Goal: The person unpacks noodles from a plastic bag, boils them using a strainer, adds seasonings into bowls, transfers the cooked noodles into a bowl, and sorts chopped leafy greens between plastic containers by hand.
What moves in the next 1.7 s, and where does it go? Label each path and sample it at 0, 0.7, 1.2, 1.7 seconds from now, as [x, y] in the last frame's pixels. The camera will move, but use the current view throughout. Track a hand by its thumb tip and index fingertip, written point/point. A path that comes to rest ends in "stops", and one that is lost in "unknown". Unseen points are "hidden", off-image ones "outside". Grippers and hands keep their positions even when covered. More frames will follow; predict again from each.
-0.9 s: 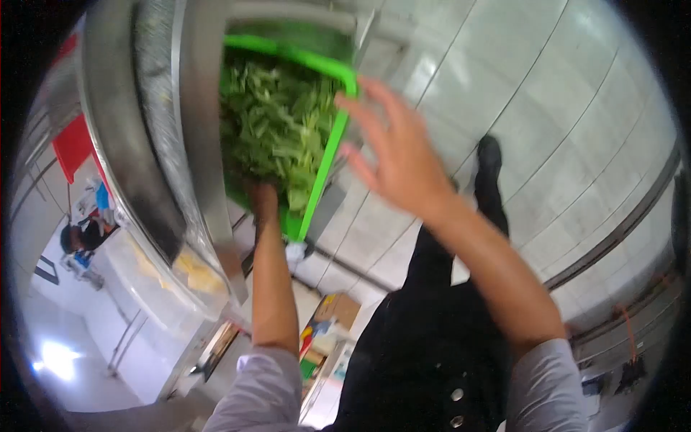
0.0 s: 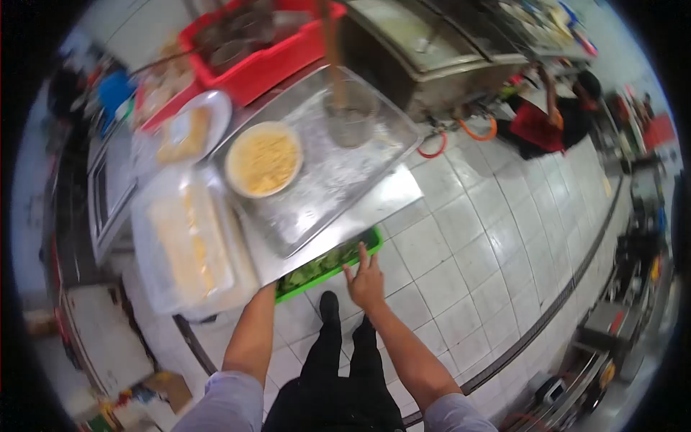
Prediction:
handful of chopped leafy greens: hidden [303, 289] [296, 288] [316, 277]
left hand: [279, 242]/[268, 231] [286, 263]/[274, 251] [290, 253]/[288, 247] [283, 277]/[281, 266]
right hand: [345, 269]/[365, 245] [289, 248]/[287, 241] [294, 264]/[290, 260] [316, 244]/[311, 245]

